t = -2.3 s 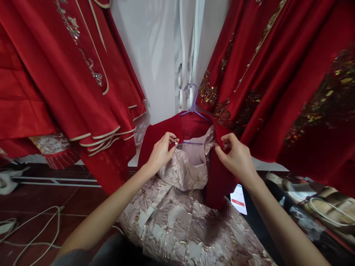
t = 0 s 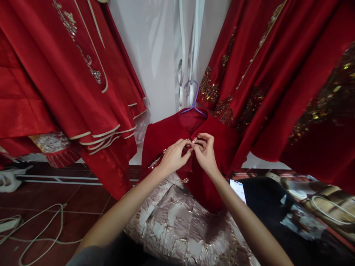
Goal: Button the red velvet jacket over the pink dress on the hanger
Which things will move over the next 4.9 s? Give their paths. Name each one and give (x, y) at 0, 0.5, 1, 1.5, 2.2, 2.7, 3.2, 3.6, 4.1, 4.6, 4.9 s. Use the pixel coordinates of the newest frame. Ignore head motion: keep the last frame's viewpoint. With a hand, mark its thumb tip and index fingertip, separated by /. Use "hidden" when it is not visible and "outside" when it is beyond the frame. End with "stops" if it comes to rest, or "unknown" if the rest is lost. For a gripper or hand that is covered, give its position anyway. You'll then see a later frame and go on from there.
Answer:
red velvet jacket: (193, 163) (188, 150) (188, 150) (189, 153) (192, 149) (193, 150) (193, 150) (185, 155) (186, 155) (188, 153) (189, 153)
left hand: (190, 150)/(193, 146) (176, 177)/(185, 163) (178, 184)/(188, 171) (165, 162)/(169, 154) (168, 157)/(167, 152) (166, 157)/(167, 153) (165, 156)/(168, 154) (156, 163)/(159, 161) (154, 169)/(153, 166) (161, 165)/(160, 164) (176, 180)/(179, 169)
right hand: (194, 145)/(201, 137) (189, 166)/(194, 159) (181, 175)/(185, 165) (178, 173)/(179, 165) (170, 155)/(168, 150) (171, 153)/(170, 149) (171, 152)/(169, 149) (194, 169)/(193, 169) (179, 183)/(182, 180) (190, 173)/(189, 170) (197, 174)/(194, 172)

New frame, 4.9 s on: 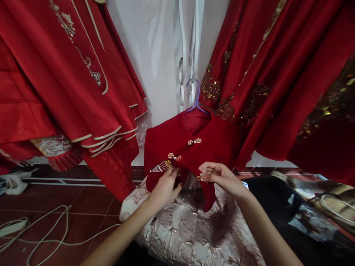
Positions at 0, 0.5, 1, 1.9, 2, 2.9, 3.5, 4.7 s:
left hand: (180, 181)/(183, 170) (175, 175)/(176, 166) (179, 177)/(179, 174) (172, 168)/(171, 162) (170, 166)/(169, 162) (179, 175)/(178, 175) (182, 179)/(179, 179) (173, 154)/(174, 154)
right hand: (202, 175)/(199, 173) (184, 173)/(183, 170) (184, 173)/(182, 170) (184, 173)/(186, 165) (187, 171)/(188, 165) (184, 177)/(181, 172) (184, 178)/(182, 174) (188, 186)/(184, 178)

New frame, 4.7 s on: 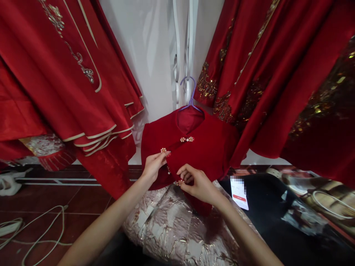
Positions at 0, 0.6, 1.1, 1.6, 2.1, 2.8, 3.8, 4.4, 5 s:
red velvet jacket: (189, 152) (192, 154) (193, 155) (191, 155) (192, 154) (192, 157) (185, 159) (187, 125) (185, 128)
left hand: (168, 153)/(170, 153) (189, 144)/(190, 139) (192, 140)/(189, 138) (191, 140)/(188, 138) (190, 139)/(188, 139) (189, 142)/(190, 142) (175, 135)/(179, 120) (152, 123)/(158, 108) (145, 127)/(148, 126)
right hand: (183, 185)/(179, 177) (195, 192)/(194, 185) (204, 195)/(201, 187) (195, 187)/(193, 183) (198, 185)/(196, 182) (197, 187)/(195, 183) (182, 131)/(191, 128) (219, 127)/(229, 117) (215, 134)/(222, 135)

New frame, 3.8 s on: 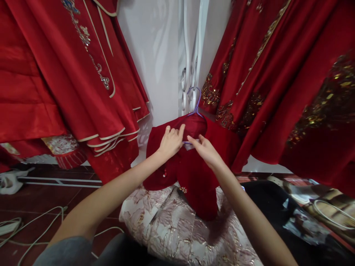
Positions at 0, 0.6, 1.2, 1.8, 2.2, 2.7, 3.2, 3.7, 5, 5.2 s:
red velvet jacket: (193, 160) (195, 130) (192, 133) (176, 158) (160, 185) stops
pink brocade dress: (184, 225) (184, 225) (184, 225) (190, 206) (194, 205) (194, 206) (194, 208) (198, 213) (196, 214) (192, 210)
left hand: (181, 139)/(185, 125) (160, 127)/(166, 113) (152, 130)/(154, 130) unknown
right hand: (189, 135)/(195, 133) (222, 133)/(231, 124) (219, 139)/(225, 140) (226, 130)/(226, 131) (226, 130)/(229, 128) (230, 132)/(229, 133) (242, 157)/(241, 159) (246, 145)/(246, 144) (223, 130)/(221, 130) (224, 129)/(223, 130)

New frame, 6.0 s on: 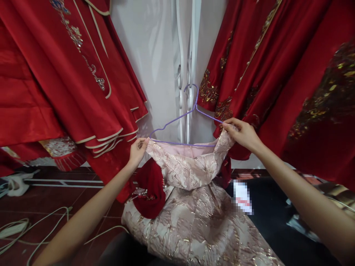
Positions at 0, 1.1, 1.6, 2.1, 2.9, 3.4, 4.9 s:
red velvet jacket: (149, 188) (148, 180) (147, 149) (150, 148) (153, 146) (152, 152) (148, 156)
purple wire hanger: (196, 110) (195, 110) (202, 113) (204, 105) (193, 127) (192, 130) (209, 111)
left hand: (149, 140)/(148, 141) (158, 154)/(154, 156) (161, 123)/(161, 123) (167, 119)/(166, 120) (164, 131)/(165, 132) (167, 136)/(168, 138) (166, 126)/(166, 130)
right hand: (224, 125)/(222, 126) (215, 122)/(217, 129) (220, 122)/(226, 131) (223, 116)/(224, 125) (216, 134)/(218, 141) (211, 142)/(214, 150) (234, 130)/(233, 134)

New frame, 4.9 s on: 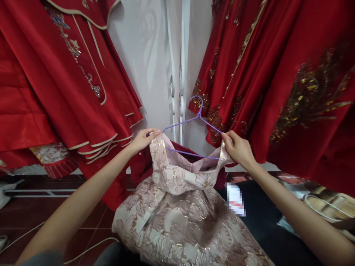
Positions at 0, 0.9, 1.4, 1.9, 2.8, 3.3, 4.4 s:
red velvet jacket: (143, 161) (136, 163) (176, 135) (178, 132) (183, 138) (184, 139) (186, 143)
purple wire hanger: (199, 118) (182, 113) stops
left hand: (160, 132)/(160, 136) (141, 127)/(147, 134) (164, 113)/(167, 105) (158, 111)/(163, 105) (134, 133)/(138, 127) (143, 131)/(140, 131) (175, 151)/(178, 144)
right hand: (223, 135)/(223, 139) (209, 126)/(207, 128) (201, 127)/(198, 130) (196, 129)/(200, 128) (250, 128)/(239, 120) (234, 140)/(233, 139) (186, 152)/(190, 149)

